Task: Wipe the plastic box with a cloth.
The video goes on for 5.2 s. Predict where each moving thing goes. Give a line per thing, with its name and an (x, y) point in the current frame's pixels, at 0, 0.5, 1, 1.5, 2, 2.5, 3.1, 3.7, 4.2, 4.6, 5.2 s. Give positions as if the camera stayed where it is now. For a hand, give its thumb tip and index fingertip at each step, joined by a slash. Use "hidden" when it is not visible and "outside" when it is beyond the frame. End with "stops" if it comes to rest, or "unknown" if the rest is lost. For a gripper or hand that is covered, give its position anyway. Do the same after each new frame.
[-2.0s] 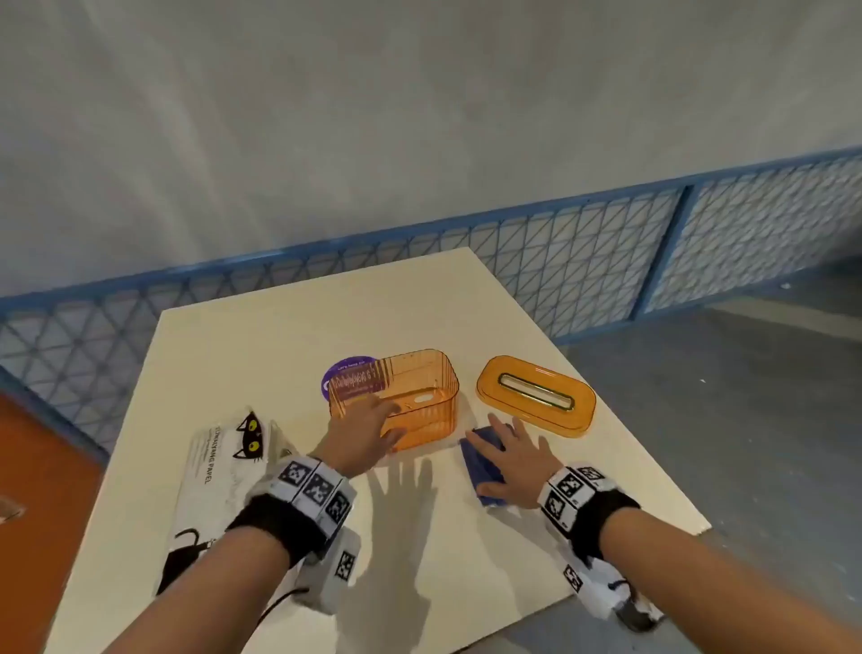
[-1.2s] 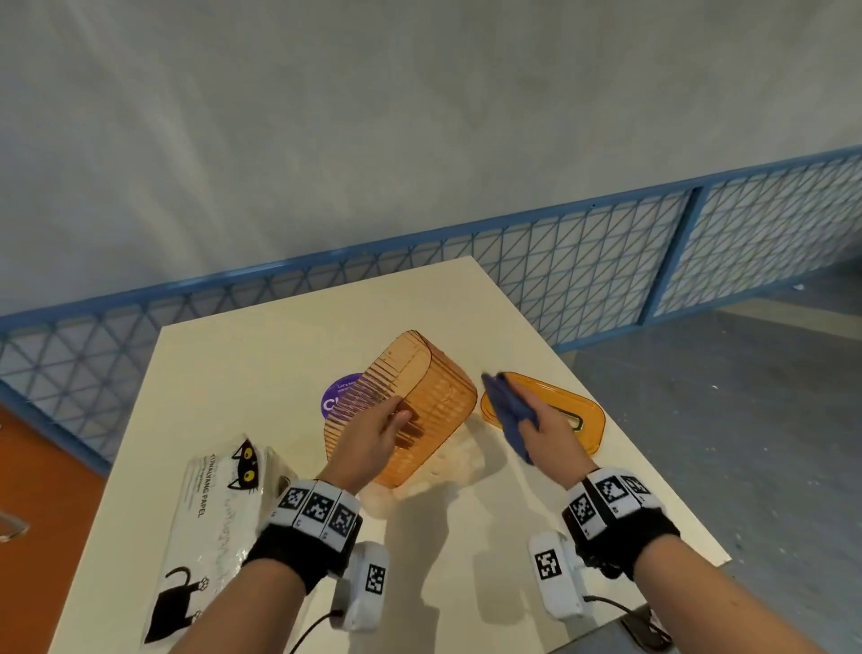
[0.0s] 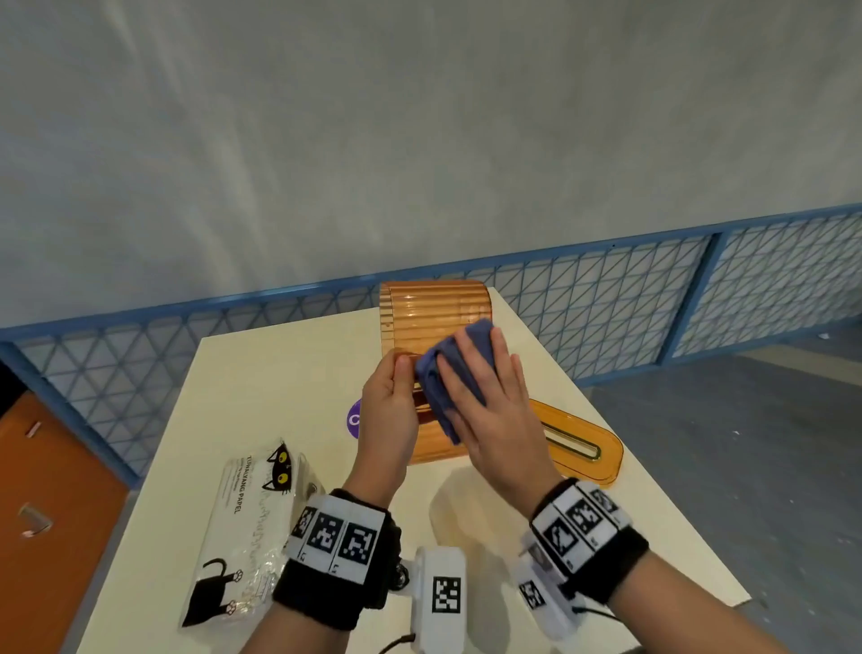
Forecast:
orange ribbed plastic box: (434, 367) (437, 362) (459, 395) (438, 416) (433, 402) (419, 460) (407, 421) (420, 425) (436, 425) (436, 436) (419, 441)
blue cloth: (451, 373) (456, 404) (495, 312) (448, 359) (450, 363) (436, 427) (419, 393) (402, 406) (419, 373) (424, 382) (421, 383)
left hand: (401, 353)/(428, 373) (397, 348)/(428, 364) (456, 391)/(474, 360) (430, 364)/(442, 343) (435, 377)/(449, 350) (372, 374)/(437, 394) (385, 396)/(410, 387) (416, 420)/(436, 423) (435, 430)/(446, 409) (426, 436)/(433, 394) (422, 420)/(426, 387)
right hand: (449, 406)/(441, 352) (453, 446)/(427, 404) (490, 307)/(474, 282) (446, 367)/(423, 329) (455, 377)/(431, 329) (438, 458)/(407, 425) (426, 405)/(388, 375) (423, 418)/(372, 403) (436, 374)/(390, 363) (436, 407)/(392, 383) (435, 404)/(398, 371)

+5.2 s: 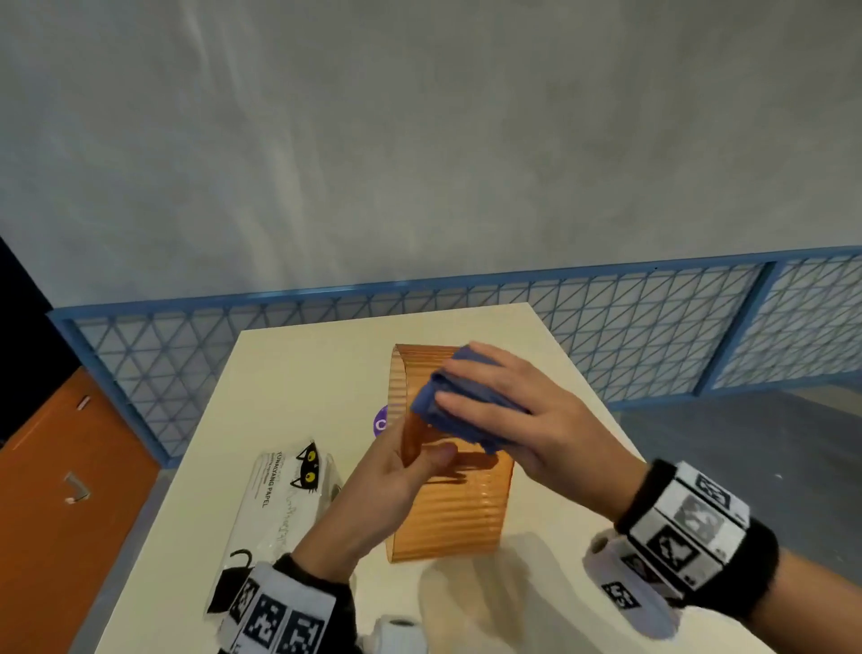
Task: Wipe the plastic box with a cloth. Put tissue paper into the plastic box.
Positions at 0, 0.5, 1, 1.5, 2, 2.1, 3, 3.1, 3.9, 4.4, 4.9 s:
orange ribbed plastic box: (451, 456) (421, 431) (418, 415) (446, 446) (447, 471) (449, 471) (458, 475) stops
blue cloth: (463, 401) (459, 388) (496, 378) (573, 468) (552, 528) (553, 526) (508, 550) stops
cat-print plastic tissue pack: (276, 526) (276, 526) (276, 526) (276, 526) (276, 526) (276, 526) (278, 543) (276, 546) (242, 550) (245, 554) (246, 562)
left hand: (458, 436)/(464, 403) (459, 453)/(478, 435) (481, 450)/(510, 437) (488, 492)/(511, 463) (490, 510)/(503, 504) (490, 506)/(504, 498) (242, 615)/(246, 559) (230, 600)/(243, 560) (150, 568)/(188, 565) (173, 569)/(197, 570) (175, 612)/(191, 618)
right hand: (473, 421)/(439, 386) (463, 414)/(430, 360) (489, 399)/(465, 343) (547, 433)/(546, 452) (536, 562)/(537, 517) (539, 559)/(535, 514) (339, 524)/(312, 520) (337, 529)/(321, 525) (352, 535)/(350, 544) (355, 534)/(352, 545) (349, 538)/(356, 546)

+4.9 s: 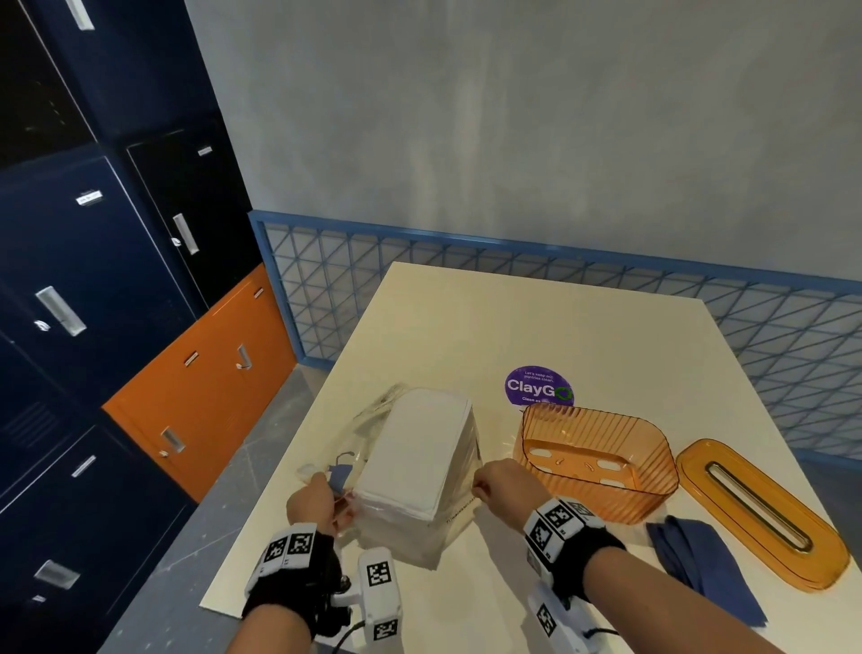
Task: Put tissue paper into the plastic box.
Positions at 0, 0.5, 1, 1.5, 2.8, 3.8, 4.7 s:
orange ribbed plastic box: (597, 461) (597, 461) (593, 463) (567, 465) (559, 476) stops
white tissue stack: hidden hidden hidden hidden (469, 396) (423, 402) (429, 417)
left hand: (326, 483)/(338, 493) (307, 491)/(309, 457) (422, 456)/(420, 436) (443, 449)/(427, 441) (429, 422)/(436, 411) (379, 414)/(369, 387) (383, 432)/(380, 422)
right hand: (476, 480)/(479, 490) (484, 482)/(476, 486) (575, 440)/(566, 424) (650, 476)/(646, 468) (531, 362)/(501, 410) (470, 380)/(462, 364) (473, 412)/(475, 393)

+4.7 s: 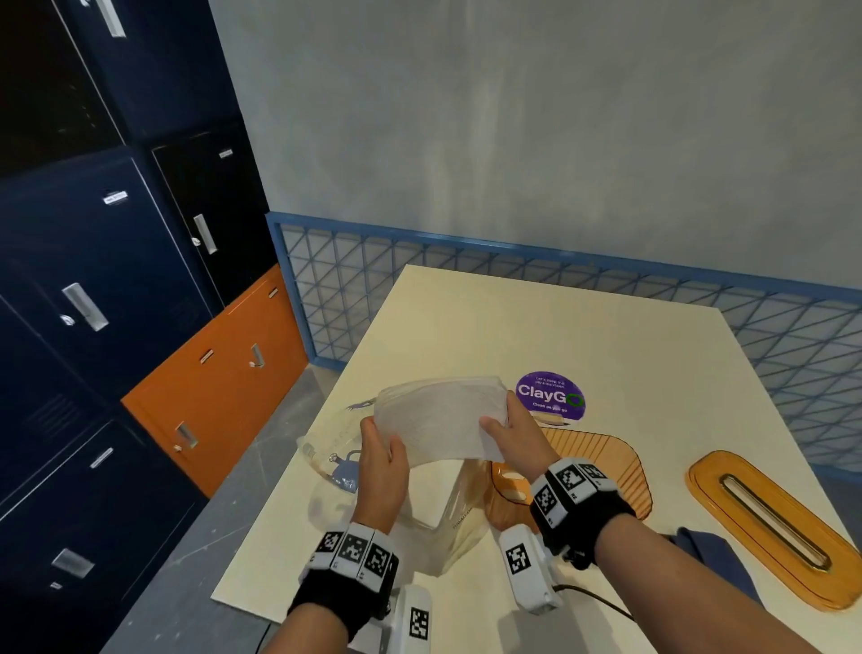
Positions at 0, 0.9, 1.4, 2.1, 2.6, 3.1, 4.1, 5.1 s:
white tissue stack: (440, 419) (423, 417) (581, 430) (593, 476) (592, 477) (592, 490) stops
white tissue stack: hidden hidden hidden hidden hidden hidden (435, 432) (495, 415)
left hand: (394, 433)/(391, 422) (382, 438)/(376, 420) (502, 416)/(499, 416) (515, 471)/(520, 435) (533, 478)/(525, 482) (514, 415)/(519, 402) (447, 447)/(447, 435) (494, 464)/(483, 424)
right hand: (484, 416)/(486, 396) (480, 421)/(477, 396) (612, 434)/(607, 434) (610, 474)/(609, 461) (592, 503)/(595, 493) (649, 447)/(645, 437) (654, 493)/(649, 459) (517, 397)/(512, 392)

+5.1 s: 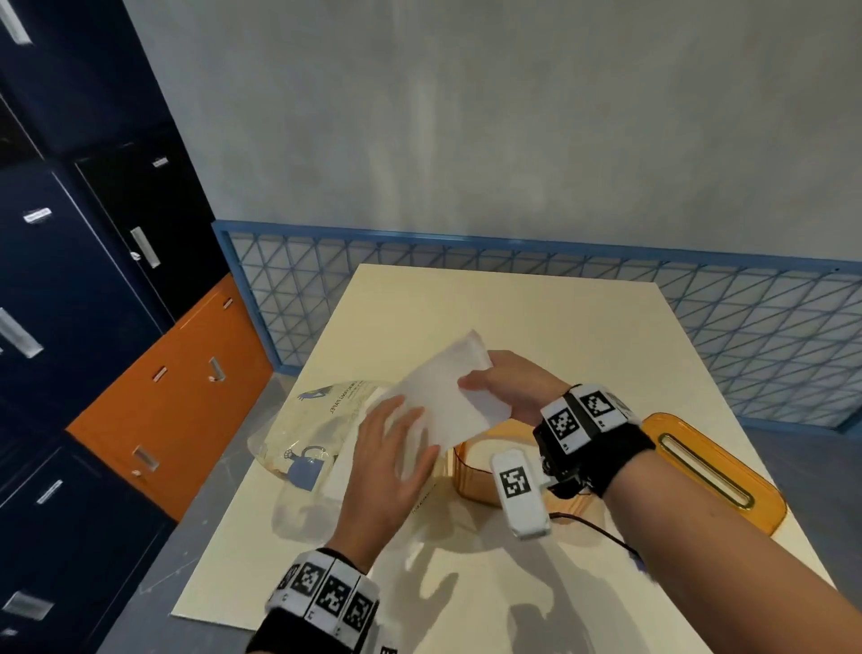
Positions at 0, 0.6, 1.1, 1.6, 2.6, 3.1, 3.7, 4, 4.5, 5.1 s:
orange ribbed plastic box: (501, 458) (501, 458) (501, 458) (501, 458) (501, 458) (501, 458) (501, 458) (501, 458) (523, 452) (523, 455)
white tissue stack: (438, 399) (366, 405) (362, 419) (355, 421) (537, 438) (539, 447) (535, 444) (524, 445) stops
left hand: (437, 444)/(426, 409) (332, 408)/(329, 386) (330, 428)/(329, 411) (331, 437)/(324, 411) (475, 434)/(485, 419) (508, 450)/(515, 434) (495, 462)/(502, 445) (504, 412)/(508, 393) (419, 452)/(394, 438) (384, 432)/(387, 424)
right hand: (457, 380)/(455, 376) (415, 398)/(414, 374) (414, 421)/(415, 401) (418, 419)/(419, 401) (571, 442)/(574, 437) (550, 454)/(540, 437) (549, 483)/(541, 461) (562, 430)/(548, 416) (602, 456)/(591, 424) (599, 451)/(593, 423)

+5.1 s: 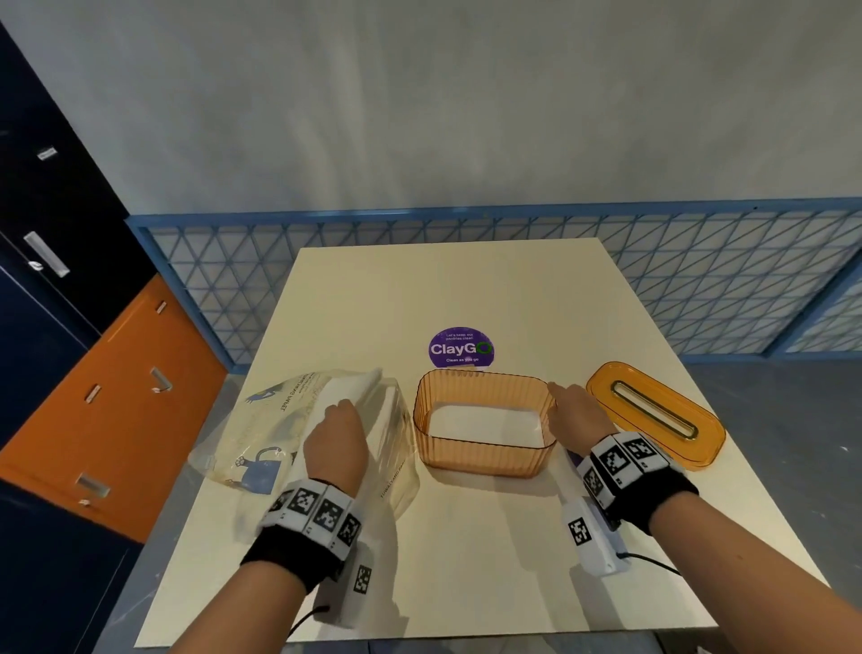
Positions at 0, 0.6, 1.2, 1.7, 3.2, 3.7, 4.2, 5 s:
white tissue stack: (337, 411) (335, 391) (313, 375) (329, 404) (488, 418) (480, 425) stops
left hand: (342, 422)/(345, 412) (316, 373)/(333, 370) (276, 397)/(263, 370) (293, 421)/(274, 407) (444, 393)/(452, 382) (456, 428)/(451, 412) (448, 390)/(454, 381) (385, 439)/(357, 424)
right hand: (556, 407)/(549, 381) (368, 363)/(378, 309) (354, 354)/(360, 333) (378, 399)/(383, 371) (524, 398)/(519, 375) (510, 436)/(504, 417) (533, 390)/(513, 372) (553, 413)/(545, 374)

